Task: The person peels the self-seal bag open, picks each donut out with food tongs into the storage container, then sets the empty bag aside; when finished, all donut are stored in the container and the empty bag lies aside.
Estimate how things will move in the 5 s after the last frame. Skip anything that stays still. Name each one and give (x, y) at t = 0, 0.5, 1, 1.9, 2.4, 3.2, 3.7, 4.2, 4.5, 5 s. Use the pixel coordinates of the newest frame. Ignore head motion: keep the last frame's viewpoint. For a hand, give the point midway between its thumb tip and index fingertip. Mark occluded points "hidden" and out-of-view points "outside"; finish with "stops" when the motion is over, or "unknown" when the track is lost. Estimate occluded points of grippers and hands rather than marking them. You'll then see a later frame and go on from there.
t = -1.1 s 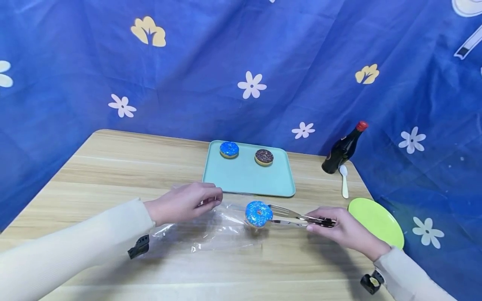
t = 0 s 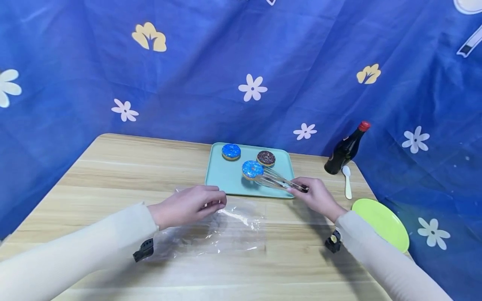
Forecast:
light blue sprinkled donut: (253, 170) (234, 172) stops
metal food tongs: (280, 181) (262, 181) (260, 181) (292, 194) (282, 211) (243, 213) (232, 212) (230, 212) (230, 212) (235, 217)
left hand: (210, 210) (211, 210) (213, 208) (214, 207) (215, 204) (219, 205) (220, 206) (221, 207) (219, 208) (216, 208)
right hand: (276, 188) (257, 186) (255, 187) (290, 198) (278, 214) (238, 219) (227, 223) (224, 223) (222, 222) (235, 222)

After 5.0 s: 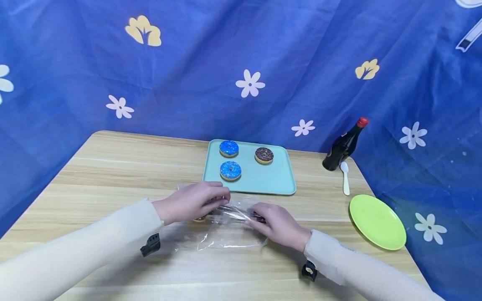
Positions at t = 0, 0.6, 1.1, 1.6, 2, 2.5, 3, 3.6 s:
chocolate sprinkled donut: (199, 217) (232, 217) (271, 193) (269, 176) stops
metal food tongs: (233, 215) (270, 220) (308, 204) (297, 188) (293, 186) (293, 186) (307, 176) (310, 174)
left hand: (214, 206) (207, 205) (203, 206) (202, 210) (209, 217) (208, 229) (209, 234) (209, 235)
right hand: (233, 219) (265, 222) (302, 209) (293, 194) (288, 192) (288, 193) (300, 184) (306, 183)

